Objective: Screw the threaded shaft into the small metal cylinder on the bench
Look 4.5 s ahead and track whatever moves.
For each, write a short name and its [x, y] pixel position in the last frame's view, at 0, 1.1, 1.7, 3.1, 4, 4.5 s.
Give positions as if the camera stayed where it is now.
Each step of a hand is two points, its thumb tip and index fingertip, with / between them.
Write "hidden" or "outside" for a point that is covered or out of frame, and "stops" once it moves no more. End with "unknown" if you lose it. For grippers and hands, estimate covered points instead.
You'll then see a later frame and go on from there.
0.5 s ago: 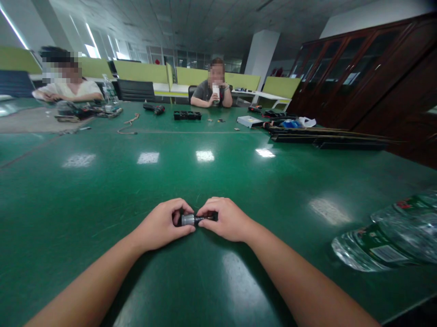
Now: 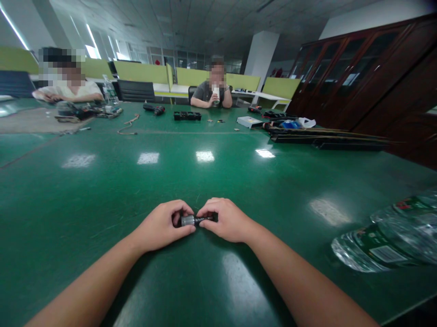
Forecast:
black threaded coil piece: [207, 219] [207, 220] [207, 220] [221, 212] [207, 217] [207, 219]
right hand: [201, 224]/[197, 220] [201, 226]/[197, 222] [203, 228]/[200, 222] [217, 219]/[214, 215] [201, 224]/[197, 220] [203, 226]/[197, 221]

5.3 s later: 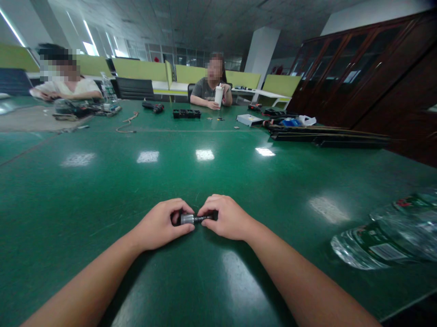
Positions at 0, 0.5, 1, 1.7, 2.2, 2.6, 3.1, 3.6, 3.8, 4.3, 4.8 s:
black threaded coil piece: [208, 217] [212, 216] [216, 214] [219, 211] [205, 215] [205, 217] [205, 217] [206, 218] [208, 217] [211, 217] [222, 210]
right hand: [204, 222]/[198, 219] [208, 221]/[202, 219] [212, 219]/[206, 218] [217, 217]/[211, 215] [199, 221]/[196, 217] [199, 223]/[195, 219] [199, 225]/[195, 218] [202, 224]/[197, 220] [205, 223]/[199, 220] [205, 227]/[203, 220] [217, 220]/[216, 215]

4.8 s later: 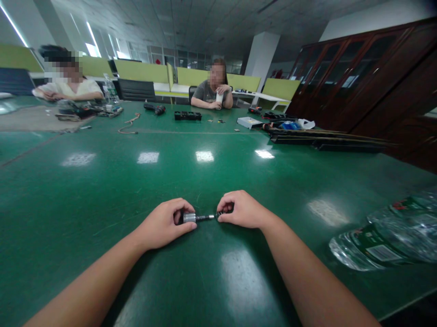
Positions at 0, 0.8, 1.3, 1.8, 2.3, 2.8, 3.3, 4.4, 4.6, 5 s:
black threaded coil piece: [224, 211] [209, 217] [208, 217] [208, 218] [209, 219] [211, 219] [224, 210] [208, 218] stops
right hand: [219, 220]/[218, 215] [205, 223]/[200, 218] [204, 223]/[199, 218] [201, 225]/[197, 220] [207, 224]/[201, 221] [207, 227]/[204, 222] [221, 218]/[218, 215] [204, 224]/[198, 219] stops

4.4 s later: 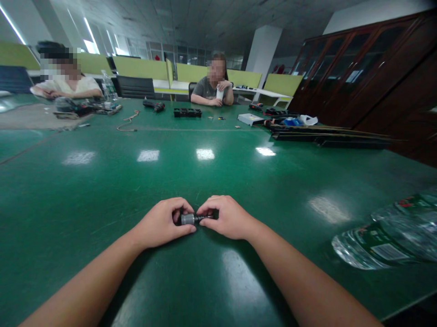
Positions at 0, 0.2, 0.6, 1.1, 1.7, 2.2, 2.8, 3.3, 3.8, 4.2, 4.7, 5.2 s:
black threaded coil piece: [207, 216] [207, 216] [206, 217] [207, 218] [208, 218] [210, 218] [212, 218] [216, 217] [223, 212] [207, 218] stops
right hand: [202, 223]/[197, 217] [202, 223]/[196, 218] [201, 225]/[196, 219] [203, 225]/[197, 220] [207, 224]/[199, 221] [209, 224]/[202, 222] [208, 226]/[206, 222] [212, 224]/[209, 221] [222, 218]/[219, 215] [204, 224]/[197, 217] stops

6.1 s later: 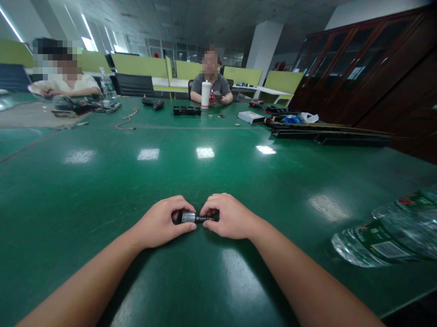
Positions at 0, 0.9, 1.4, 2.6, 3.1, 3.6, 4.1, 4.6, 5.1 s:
black threaded coil piece: [208, 218] [223, 211] [206, 216] [207, 216] [207, 217] [208, 216] [216, 213] [223, 210] [207, 215]
right hand: [207, 224]/[203, 220] [220, 219]/[217, 214] [202, 223]/[195, 217] [202, 223]/[198, 218] [203, 224]/[198, 219] [205, 222]/[199, 219] [213, 219]/[209, 216] [220, 217]/[216, 213] [204, 222]/[198, 216]

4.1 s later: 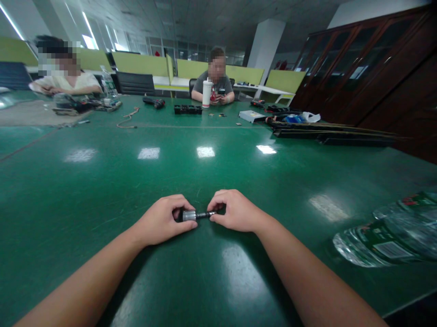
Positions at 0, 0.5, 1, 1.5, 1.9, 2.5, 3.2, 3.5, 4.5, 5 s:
black threaded coil piece: [217, 212] [224, 208] [208, 213] [208, 214] [208, 215] [209, 216] [211, 215] [213, 214] [216, 211] [208, 213]
right hand: [214, 217]/[209, 215] [221, 215]/[217, 211] [205, 220]/[198, 214] [205, 221]/[199, 215] [203, 222]/[197, 216] [205, 221]/[199, 217] [207, 222]/[202, 219] [207, 223]/[206, 218] [210, 220]/[206, 214] [205, 219]/[199, 215]

